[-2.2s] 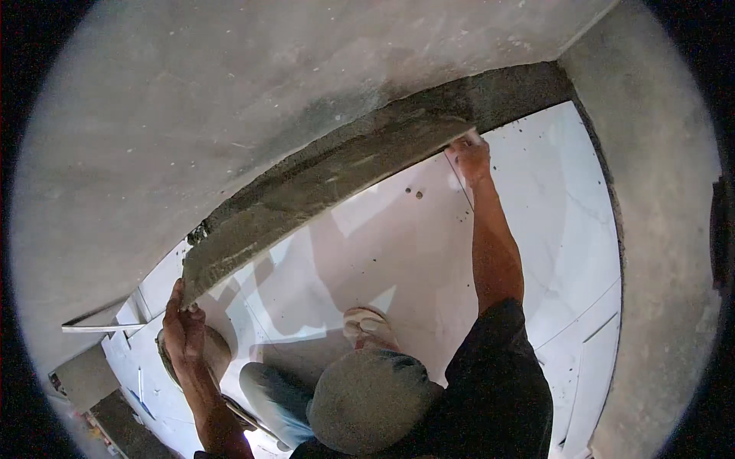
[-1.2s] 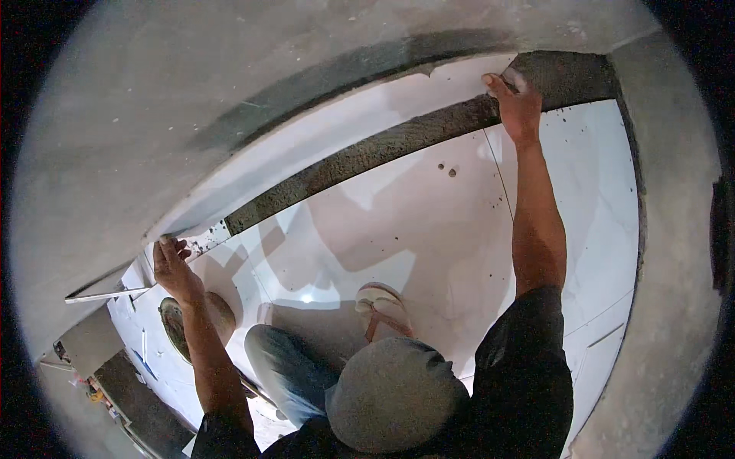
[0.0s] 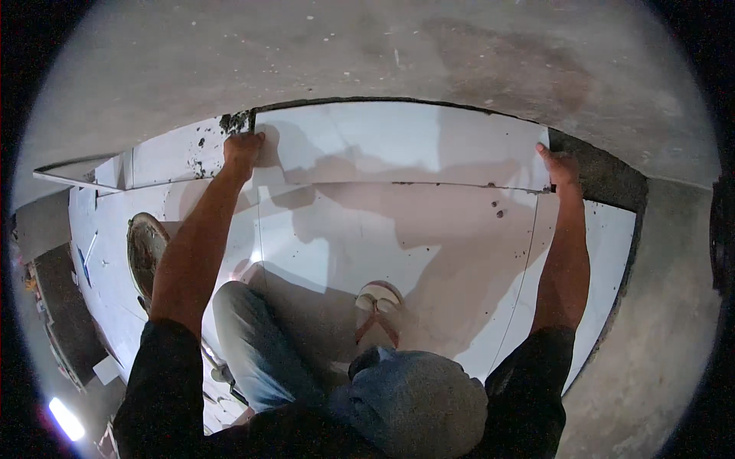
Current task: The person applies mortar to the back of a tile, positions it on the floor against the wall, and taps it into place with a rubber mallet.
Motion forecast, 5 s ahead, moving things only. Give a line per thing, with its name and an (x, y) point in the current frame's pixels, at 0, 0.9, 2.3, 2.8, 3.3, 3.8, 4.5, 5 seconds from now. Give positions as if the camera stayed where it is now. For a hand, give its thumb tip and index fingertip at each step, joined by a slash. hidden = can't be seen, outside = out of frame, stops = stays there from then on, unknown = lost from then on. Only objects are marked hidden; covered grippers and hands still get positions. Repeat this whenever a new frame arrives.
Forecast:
long white floor tile: (408, 142) (408, 135) (412, 131) (402, 133) (407, 132) (421, 134) (416, 135) (412, 136)
left hand: (265, 141)/(262, 145) (267, 137)/(265, 137) (325, 154)/(334, 162) (326, 151)/(335, 155) (322, 151)/(329, 152) (319, 149)/(328, 153) (324, 161)/(329, 163) (333, 169)/(340, 169)
right hand: (537, 145)/(551, 167) (543, 131)/(556, 139) (366, 152)/(369, 145) (449, 164)/(456, 147) (521, 176)/(530, 153) (574, 171)/(587, 159) (569, 171)/(576, 167) (552, 191)/(551, 190)

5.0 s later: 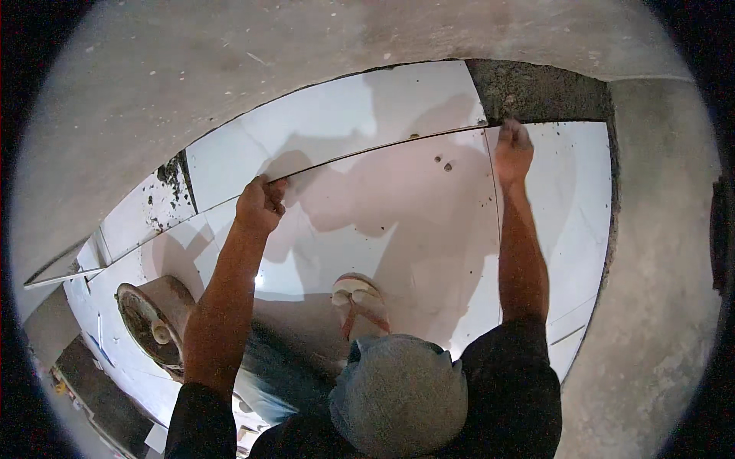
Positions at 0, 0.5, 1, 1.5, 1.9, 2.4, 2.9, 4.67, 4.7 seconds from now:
long white floor tile: (333, 119) (326, 122) (325, 120) (315, 120) (320, 121) (324, 124) (328, 123) (305, 115) (305, 115)
left hand: (268, 180)/(274, 178) (260, 182)/(267, 191) (205, 198)/(204, 201) (210, 197)/(206, 198) (209, 198)/(207, 198) (204, 205)/(202, 204) (200, 206)/(198, 205) (193, 365)/(186, 376) (192, 364)/(185, 376)
right hand: (501, 123)/(501, 122) (472, 103)/(482, 111) (486, 101)/(495, 110) (482, 104)/(487, 104) (485, 111)/(488, 111) (473, 113)/(481, 116) (471, 115)/(482, 115) (252, 287)/(255, 243) (245, 312)/(243, 270)

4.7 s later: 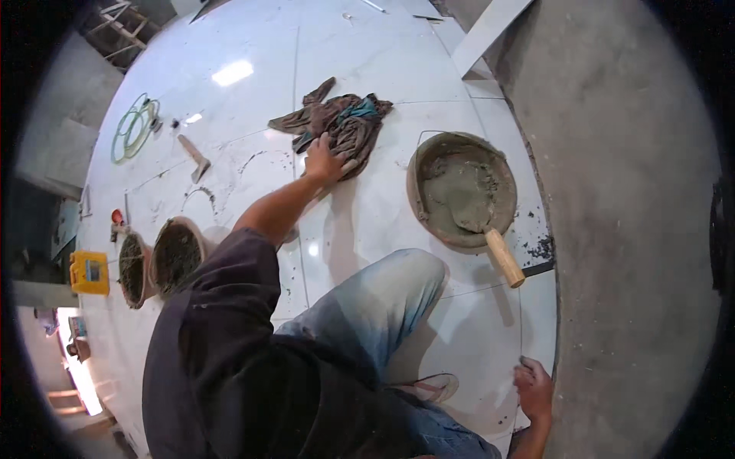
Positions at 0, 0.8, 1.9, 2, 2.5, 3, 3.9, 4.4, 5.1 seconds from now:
brown and teal rag: (342, 126) outside (458, 328) (466, 320) (478, 366) (474, 458) (483, 394) (447, 397) outside
left hand: (344, 157)/(325, 134) (232, 19)/(229, 4) (476, 315)/(479, 309) (493, 290)/(494, 302) (472, 283)/(462, 286) (473, 308)/(465, 307) (474, 325)/(462, 321) (471, 337)/(460, 334) (470, 323)/(460, 318)
right hand: (518, 374)/(524, 363) (472, 298)/(495, 261) (480, 326)/(502, 328) (487, 311)/(515, 312) (501, 359)/(521, 357) outside (505, 394)/(509, 393) (457, 396)/(472, 401) outside

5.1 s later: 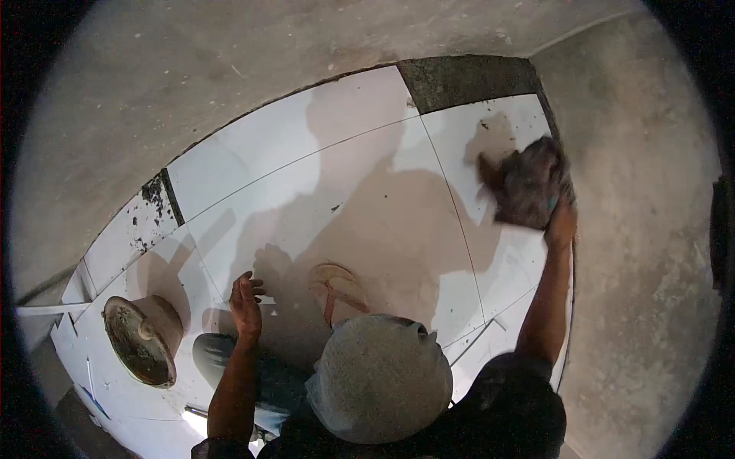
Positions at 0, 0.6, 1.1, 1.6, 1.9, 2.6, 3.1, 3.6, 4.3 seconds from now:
brown and teal rag: (527, 184) (506, 111) (344, 231) (246, 367) (204, 427) (197, 425) stops
rubber mallet with wooden handle: (197, 413) (197, 413) (197, 413) (197, 413) (210, 418) (228, 426) (262, 350) (346, 165) (338, 148)
left hand: (242, 279)/(252, 274) (254, 282)/(261, 278) (344, 282)/(305, 233) (220, 405)/(220, 389) (208, 454)/(202, 445) (232, 420)/(224, 419) (259, 376)/(242, 352) (196, 202)/(188, 200) (207, 210)/(193, 209)
right hand: (557, 191)/(549, 194) (519, 100)/(529, 100) (373, 221)/(376, 198) (251, 347)/(258, 333) (191, 312)/(221, 249) (205, 326)/(196, 283) (270, 374)/(219, 346) (357, 196)/(379, 199) (340, 169)/(358, 178)

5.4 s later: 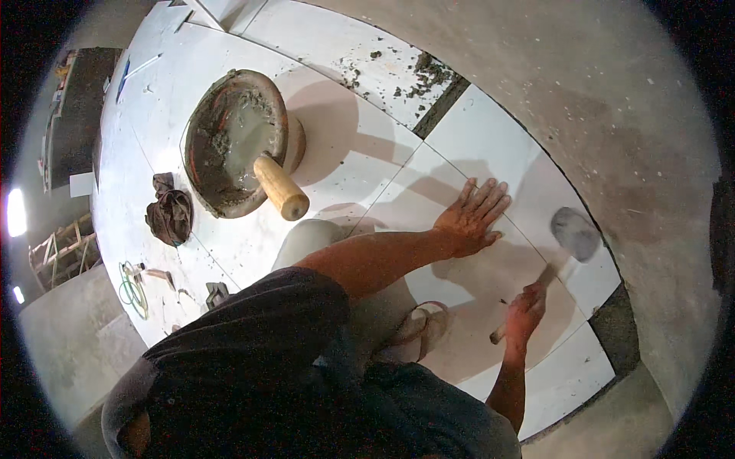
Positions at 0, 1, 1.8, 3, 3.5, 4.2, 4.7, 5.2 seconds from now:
rubber mallet with wooden handle: (551, 270) (545, 259) (560, 267) (549, 259) (531, 252) (541, 246) (554, 247) (539, 244)
left hand: (499, 237)/(507, 199) (502, 239)/(510, 201) (494, 233)/(501, 205) (480, 220)/(485, 192) (481, 221)/(486, 192) (491, 227)/(504, 196) (487, 227)/(501, 195) (469, 177)/(474, 141)
right hand: (529, 289)/(525, 290) (540, 284)/(536, 285) (532, 294)/(530, 297) (529, 281)/(522, 285) (523, 277)/(525, 276) (526, 269)/(521, 271) (529, 264)/(524, 267) (514, 270)/(522, 262)

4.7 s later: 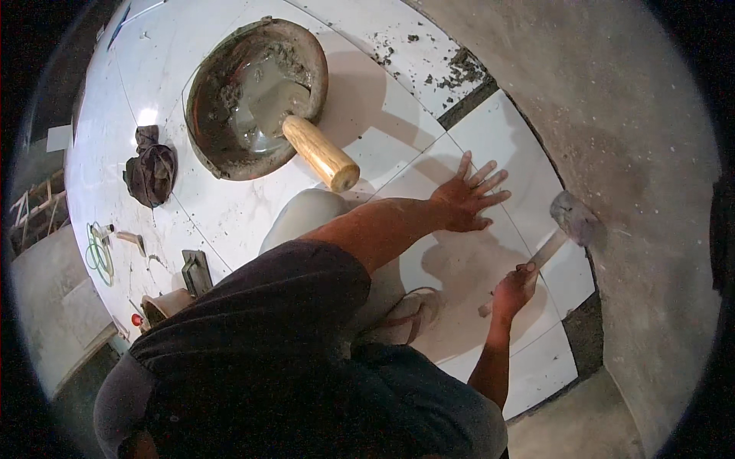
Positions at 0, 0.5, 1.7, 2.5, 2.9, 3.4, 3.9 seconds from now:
rubber mallet with wooden handle: (548, 250) (528, 241) (556, 293) (560, 312) (559, 315) (560, 311) (567, 316)
left hand: (490, 222)/(507, 195) (480, 173)/(491, 140) (526, 194)/(543, 166) (525, 192)/(542, 166) unknown
right hand: (522, 263)/(514, 264) (507, 266)/(514, 259) (544, 300)/(534, 301) (554, 312)/(543, 313) (554, 317)/(541, 315) (547, 314)/(538, 317) (550, 318)/(543, 322)

